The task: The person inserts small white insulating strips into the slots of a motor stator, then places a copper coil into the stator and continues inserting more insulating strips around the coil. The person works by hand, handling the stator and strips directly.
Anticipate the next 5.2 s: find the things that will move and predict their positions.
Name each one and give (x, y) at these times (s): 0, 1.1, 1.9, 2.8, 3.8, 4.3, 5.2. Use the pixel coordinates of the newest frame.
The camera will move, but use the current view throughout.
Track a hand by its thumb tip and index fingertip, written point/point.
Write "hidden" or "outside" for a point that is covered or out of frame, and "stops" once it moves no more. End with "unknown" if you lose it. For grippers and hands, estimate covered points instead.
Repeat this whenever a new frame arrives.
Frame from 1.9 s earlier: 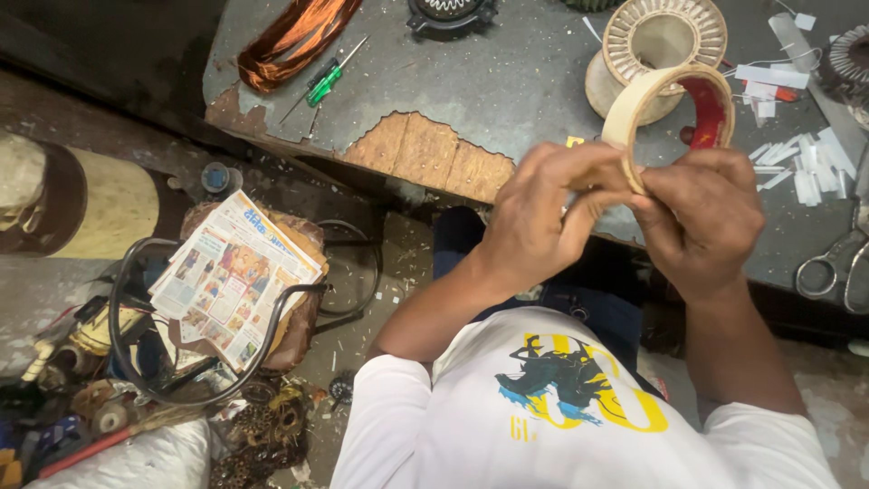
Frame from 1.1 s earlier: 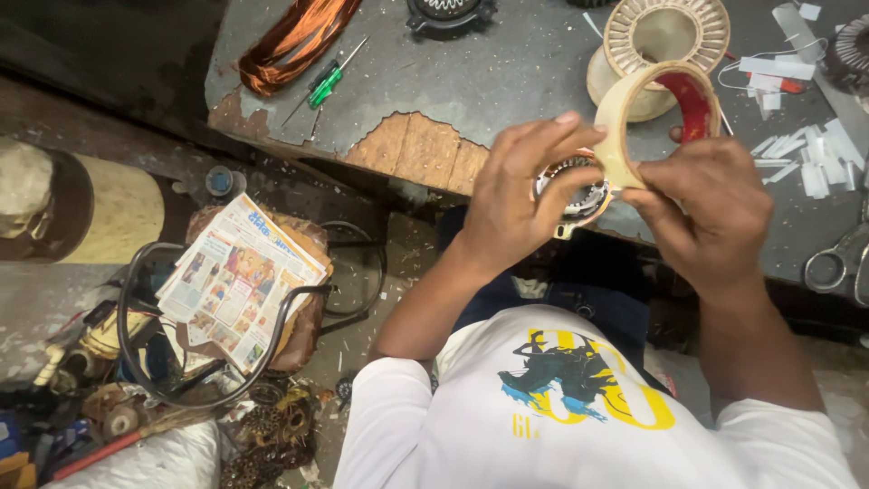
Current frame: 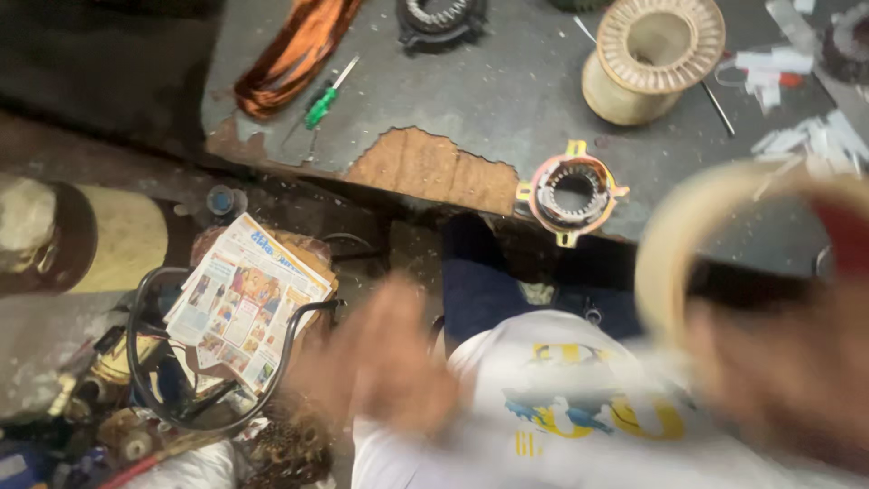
masking tape roll with red core: (760, 265) (647, 70) stops
strip of masking tape: hidden hidden (599, 170) (568, 177) (583, 178) (589, 181) (592, 185)
left hand: (455, 275)/(402, 267) (506, 276)/(526, 231) (556, 180)/(533, 143) (543, 174)/(531, 133) (570, 169)/(563, 153) (571, 174)/(588, 155) (577, 177)/(581, 172)
right hand: (653, 203)/(654, 187) (583, 180)/(582, 152) (610, 178)/(622, 155) (592, 188)/(597, 188) (596, 197)/(602, 195) (597, 197)/(603, 195) (601, 190)/(607, 189)

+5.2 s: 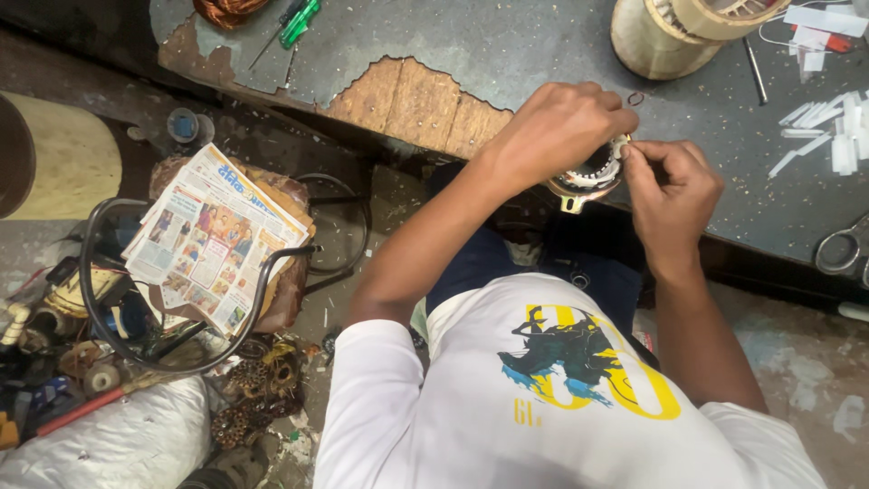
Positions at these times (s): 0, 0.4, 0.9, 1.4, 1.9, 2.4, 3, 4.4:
strip of masking tape: (621, 143) (604, 126) (591, 118) (575, 125) (571, 122) (569, 122) (569, 116) (612, 122)
left hand: (606, 132)/(612, 126) (583, 141)/(580, 103) (576, 134)/(572, 121) (568, 138)/(557, 125) (563, 137)/(555, 123) (560, 131)/(563, 115) (569, 130)/(558, 128) (598, 124)/(592, 116)
right hand: (629, 150)/(636, 148) (614, 140)/(637, 103) (609, 136)/(606, 107) (596, 129)/(587, 116) (576, 123)/(583, 113) (578, 115)/(581, 108) (577, 117)/(579, 109) (616, 129)/(619, 114)

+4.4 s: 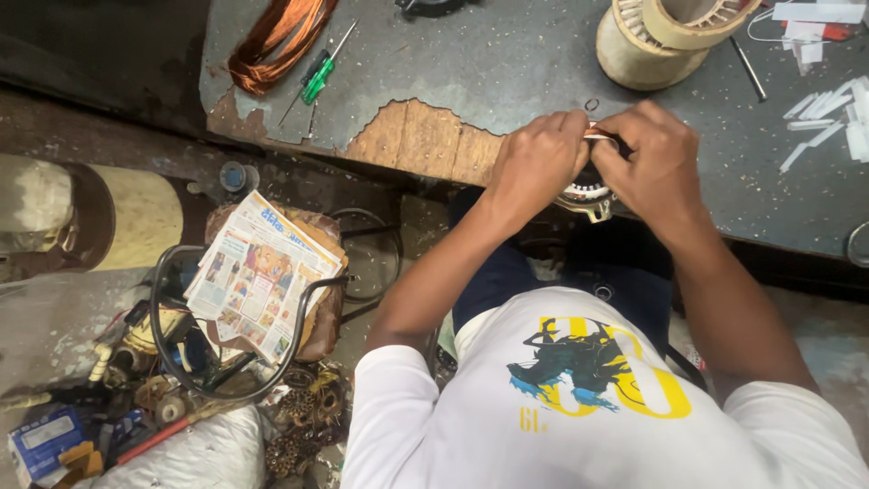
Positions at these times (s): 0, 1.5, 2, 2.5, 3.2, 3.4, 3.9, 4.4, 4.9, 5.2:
strip of masking tape: (595, 134) (606, 128) (583, 127) (609, 138) (629, 144) (620, 136) (591, 127) (583, 135) (580, 133) (588, 130)
left hand: (582, 138)/(575, 131) (585, 141)/(596, 108) (580, 128)/(573, 120) (584, 148)/(608, 118) (611, 141)/(622, 134) (591, 138)/(615, 102) (577, 132)/(581, 113) (564, 156)/(559, 132) (568, 158)/(551, 161) (569, 154)/(552, 158)
right hand: (600, 140)/(601, 126) (616, 138)/(619, 119) (592, 125)/(594, 114) (611, 146)/(623, 132) (648, 144)/(642, 138) (645, 141)/(638, 131) (608, 130)/(608, 119) (597, 142)/(605, 127) (599, 140)/(603, 129) (634, 118)/(632, 107)

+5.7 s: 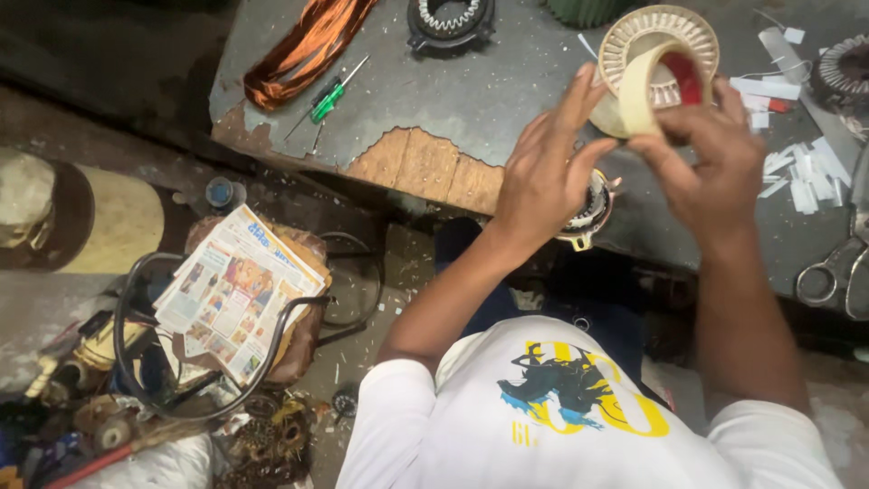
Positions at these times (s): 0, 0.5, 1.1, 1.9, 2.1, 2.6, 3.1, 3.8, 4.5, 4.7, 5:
masking tape roll with red core: (665, 92) (684, 81) (820, 30) (670, 55) stops
short strip of masking tape: hidden (614, 132) (515, 136) (580, 156) (580, 153) (568, 161) (578, 162) (570, 164) (573, 166) stops
left hand: (615, 142)/(582, 67) (604, 140)/(549, 102) (502, 126)/(457, 88) (560, 156)/(589, 106) (566, 150)/(597, 97) (567, 171)/(558, 139) (565, 170)/(569, 151) (566, 173)/(559, 161) (568, 183)/(551, 159) (566, 172)/(559, 162) (558, 177)/(549, 154)
right hand: (634, 139)/(655, 120) (629, 133)/(650, 119) (795, 57)/(785, 37) (571, 171)/(582, 148) (574, 165)/(581, 150) (585, 169)/(579, 155) (582, 168)/(583, 131) (579, 171)/(577, 156) (590, 175)/(603, 158) (588, 172)/(597, 167) (619, 172)/(619, 165)

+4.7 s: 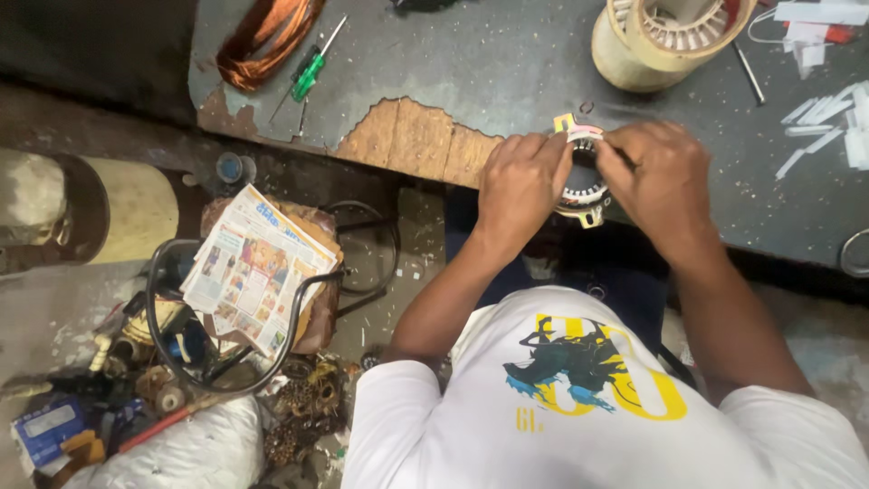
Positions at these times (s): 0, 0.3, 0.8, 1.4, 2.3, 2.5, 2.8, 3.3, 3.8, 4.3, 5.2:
short strip of masking tape: (582, 137) (586, 132) (590, 126) (591, 128) (598, 124) (596, 124) (591, 125) (583, 127) (600, 132) stops
left hand: (574, 147)/(566, 135) (565, 154)/(555, 127) (570, 157)/(554, 116) (578, 154)/(558, 108) (585, 133)/(573, 135) (583, 134)/(574, 135) (572, 141)/(573, 139) (579, 140)/(563, 150) (585, 98)/(587, 75) (618, 92)/(629, 78) (608, 95)/(618, 62)
right hand: (598, 146)/(609, 140) (634, 146)/(635, 137) (606, 150)/(629, 143) (598, 147)/(628, 142) (599, 137)/(604, 120) (601, 139)/(598, 119) (603, 143)/(607, 135) (593, 137)/(597, 124) (625, 106)/(624, 97) (633, 99)/(632, 89) (628, 91)/(625, 90)

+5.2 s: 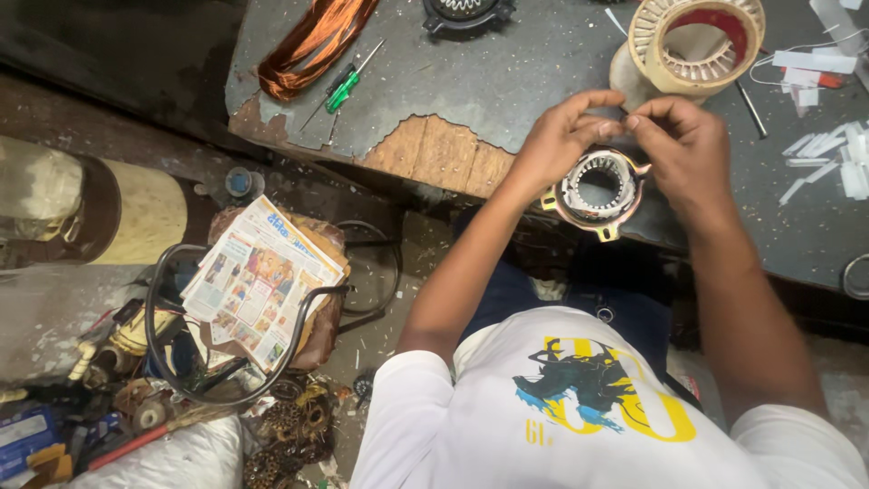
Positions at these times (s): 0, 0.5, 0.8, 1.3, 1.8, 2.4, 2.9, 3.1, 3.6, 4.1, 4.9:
left hand: (615, 125)/(623, 97) (607, 130)/(616, 103) (625, 134)/(632, 106) (621, 128)/(629, 112) (621, 143)/(628, 107) (617, 138)/(627, 109) (616, 137)/(622, 123) (625, 142)/(626, 117) (618, 137)/(625, 122) (620, 139)/(629, 127) (591, 160)/(619, 142)
right hand: (634, 122)/(631, 121) (636, 122)/(637, 121) (642, 125)/(640, 121) (639, 129)/(637, 127) (643, 131)/(639, 128) (635, 146)/(636, 135) (639, 132)/(636, 132) (639, 132)/(636, 131) (634, 145)/(630, 137) (633, 139)/(633, 133) (626, 162)/(625, 151)

